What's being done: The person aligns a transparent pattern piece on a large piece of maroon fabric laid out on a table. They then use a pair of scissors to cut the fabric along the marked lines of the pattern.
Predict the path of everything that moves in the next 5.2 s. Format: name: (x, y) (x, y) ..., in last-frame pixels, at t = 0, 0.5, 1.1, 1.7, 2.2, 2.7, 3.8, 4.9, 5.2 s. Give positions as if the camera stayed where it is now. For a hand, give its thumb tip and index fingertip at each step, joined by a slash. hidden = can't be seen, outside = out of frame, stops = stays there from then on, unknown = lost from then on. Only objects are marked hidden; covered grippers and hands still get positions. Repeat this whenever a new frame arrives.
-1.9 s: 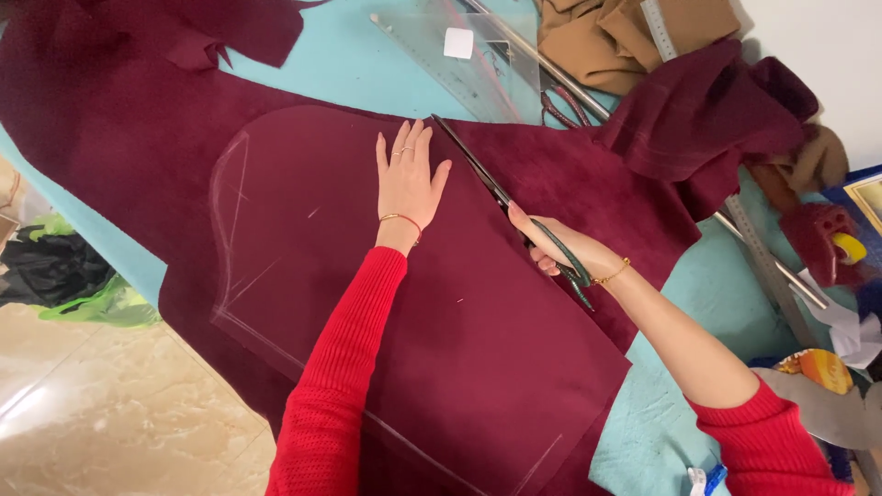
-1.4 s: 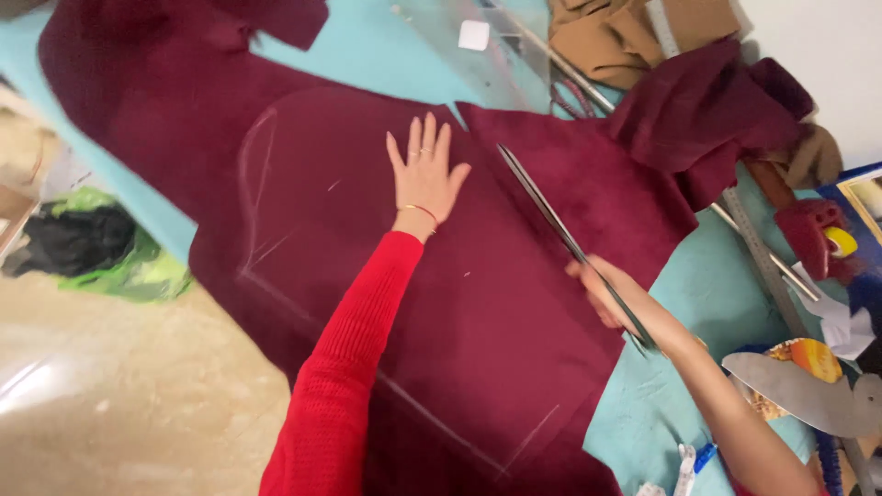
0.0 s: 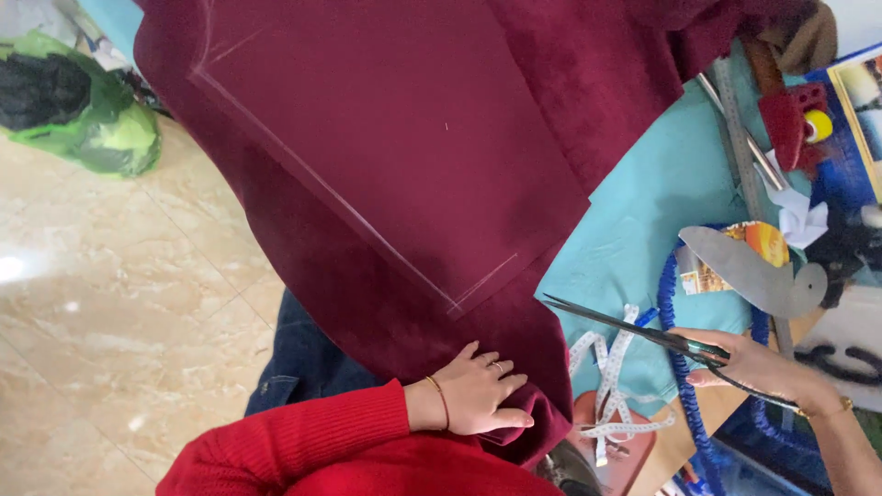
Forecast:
large green-handled tailor scissors: (668, 340) (625, 288) (635, 281) (630, 307) (616, 289) (619, 269) (587, 269) (585, 274) (582, 277)
maroon fabric offcut: (386, 331) (418, 349) (414, 348) (407, 343) (422, 354) (420, 352) (425, 346) stops
left hand: (529, 422)/(524, 376) (540, 413)/(524, 376) stops
right hand: (679, 375)/(661, 333) (650, 317)/(615, 284) (648, 304)/(617, 279) (645, 337)/(620, 298) (631, 314)/(597, 288) (640, 289)/(600, 270) (609, 282)/(571, 269) (606, 300)/(575, 273) (601, 302)/(578, 270)

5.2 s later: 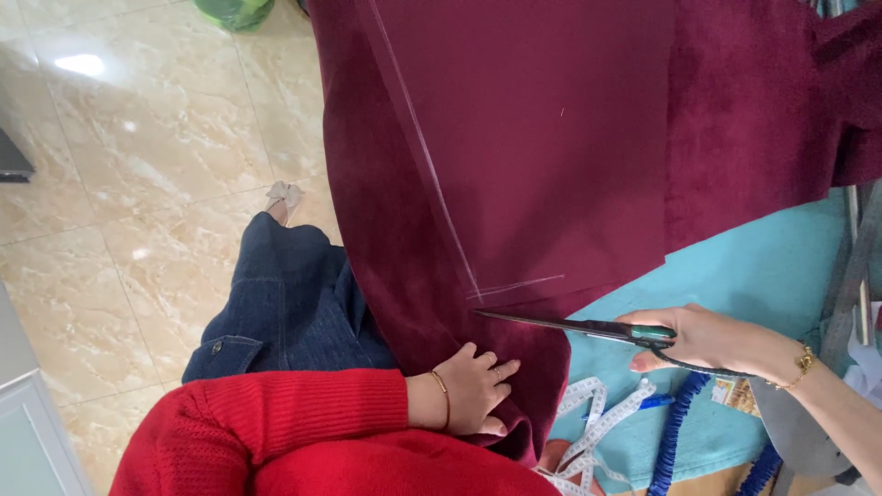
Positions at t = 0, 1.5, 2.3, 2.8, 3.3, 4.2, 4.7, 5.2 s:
large green-handled tailor scissors: (617, 331) outside (516, 460) (509, 443) (511, 424) (498, 374) (497, 370) (475, 328)
maroon fabric offcut: (423, 317) (418, 301) (403, 290) (405, 289) (404, 293) (406, 297) stops
left hand: (507, 432)/(504, 389) (511, 358)/(508, 365) (439, 380)/(444, 384) (451, 390)/(449, 397) (457, 401)/(459, 406) (455, 405)/(462, 409) (454, 411)/(461, 412) (450, 412)/(458, 413)
right hand: (626, 366)/(615, 322) outside outside/(520, 472) (520, 473)/(512, 437) (521, 452)/(513, 418) (502, 402)/(485, 361) (495, 395)/(478, 373) (474, 350)/(461, 316)

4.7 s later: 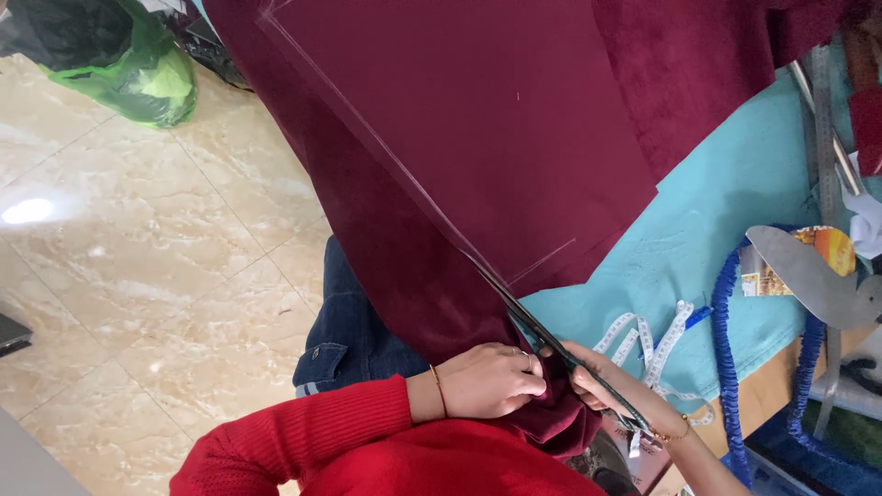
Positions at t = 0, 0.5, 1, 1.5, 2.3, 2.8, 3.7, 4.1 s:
large green-handled tailor scissors: (554, 344) (526, 317) (510, 304) (491, 288) (464, 254) (425, 213) (404, 176) (353, 138)
maroon fabric offcut: (441, 310) (446, 312) (448, 312) (450, 305) (436, 291) stops
left hand: (531, 396)/(538, 395) (528, 398)/(535, 397) (531, 396)/(539, 396) (529, 397)/(538, 390) (325, 157)/(305, 121) (325, 152)/(291, 118) (330, 158)/(280, 126) (331, 158)/(278, 125)
right hand: (562, 368)/(537, 354) (535, 337)/(506, 310) (520, 325)/(503, 305) (497, 306)/(491, 314) (462, 269)/(452, 269) (433, 230)/(424, 242) (400, 180)/(399, 195) (374, 149)/(366, 178)

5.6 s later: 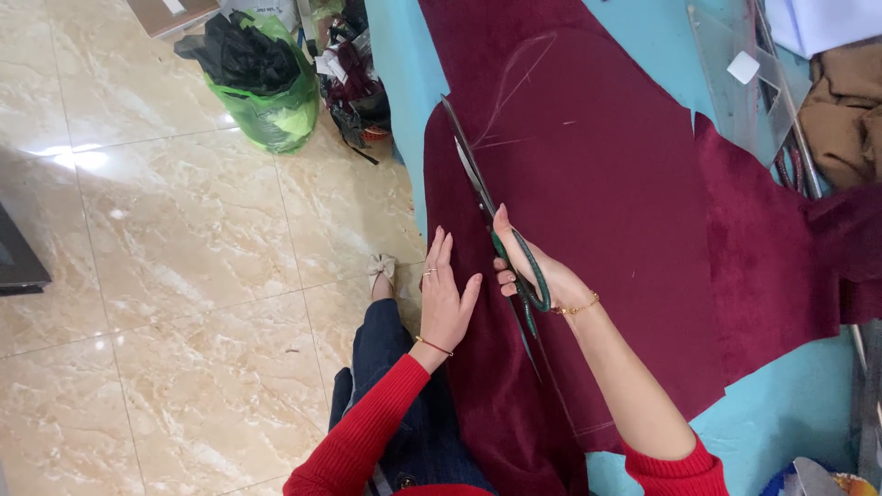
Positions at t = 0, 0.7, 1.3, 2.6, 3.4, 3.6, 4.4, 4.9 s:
large green-handled tailor scissors: (495, 220) (487, 224) (554, 450) hidden (736, 476) (690, 408) outside (655, 96)
maroon fabric offcut: (506, 405) (502, 407) (503, 435) outside outside stops
left hand: (479, 273)/(451, 234) (474, 280)/(450, 266) (530, 457)/(514, 475) outside (527, 183)/(537, 128) (508, 160)/(520, 104) (497, 109)/(525, 49) (585, 76)/(625, 36)
right hand: (497, 202)/(488, 230) (480, 222)/(484, 238) (521, 484)/(538, 464) outside (705, 454)/(705, 480) (665, 388)/(679, 411) outside (625, 85)/(651, 101)

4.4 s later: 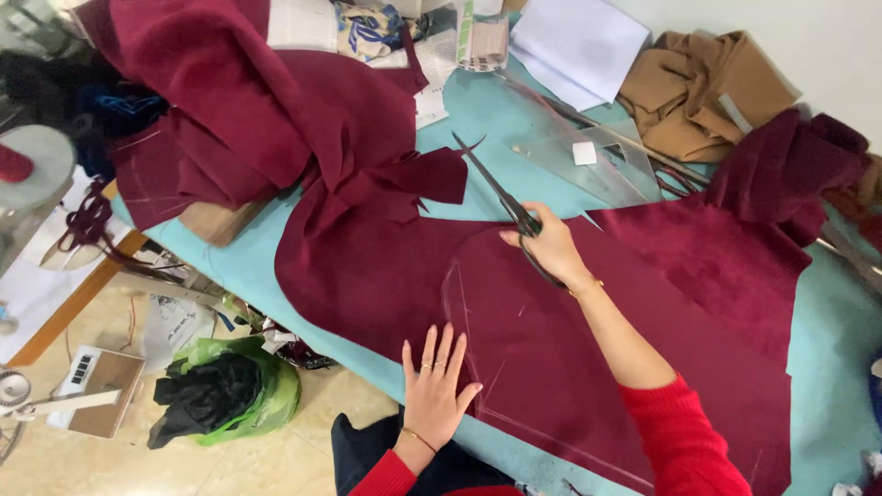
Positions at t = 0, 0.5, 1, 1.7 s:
large green-handled tailor scissors: (515, 211) (581, 294) (563, 483) outside
left hand: (483, 383)/(466, 335) (508, 285)/(509, 239) (508, 354)/(528, 310) outside/(685, 467)
right hand: (503, 236)/(518, 212) (558, 309)/(580, 292) (542, 495)/(559, 484) outside

